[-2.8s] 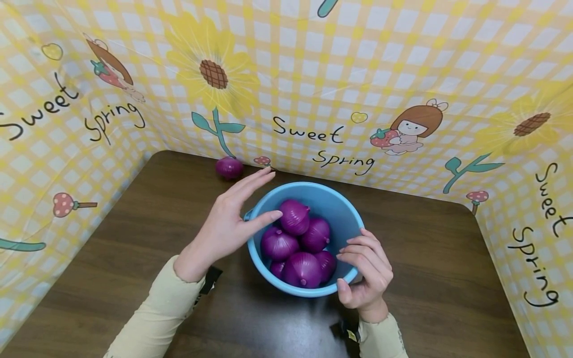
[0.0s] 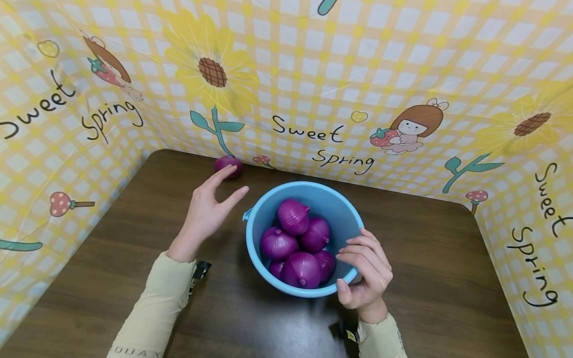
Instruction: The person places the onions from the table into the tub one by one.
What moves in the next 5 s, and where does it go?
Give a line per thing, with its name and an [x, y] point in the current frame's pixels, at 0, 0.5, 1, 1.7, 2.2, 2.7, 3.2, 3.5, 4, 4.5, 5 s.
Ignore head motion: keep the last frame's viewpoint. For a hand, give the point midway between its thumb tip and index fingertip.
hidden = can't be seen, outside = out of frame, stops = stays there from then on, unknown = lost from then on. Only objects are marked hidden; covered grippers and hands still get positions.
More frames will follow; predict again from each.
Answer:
left hand: [233, 177] [229, 178] [225, 174] [221, 168] [219, 165] [219, 166] [218, 162] [217, 161] stops

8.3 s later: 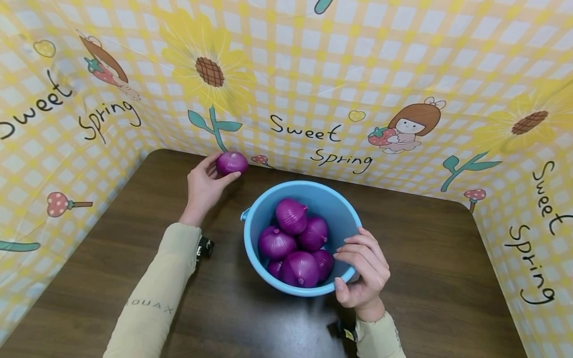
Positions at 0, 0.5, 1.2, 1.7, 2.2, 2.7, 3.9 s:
purple onion: [232, 165] [233, 164] [236, 162] [240, 162] [241, 163] [245, 163] [264, 179]
left hand: [222, 163] [222, 163] [226, 161] [229, 162] [230, 163] [233, 163] [251, 182]

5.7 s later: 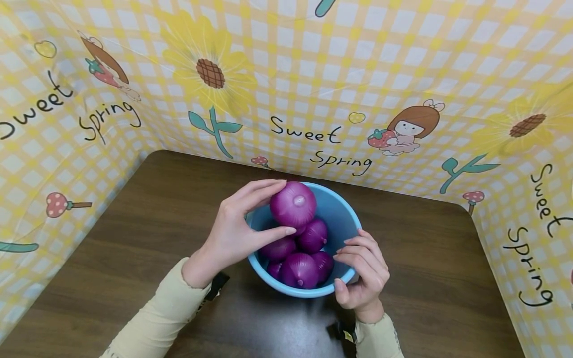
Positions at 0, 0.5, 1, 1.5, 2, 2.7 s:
purple onion: [293, 205] [297, 210] [303, 216] [306, 222] [327, 251] [327, 251]
left hand: [279, 209] [284, 214] [291, 220] stops

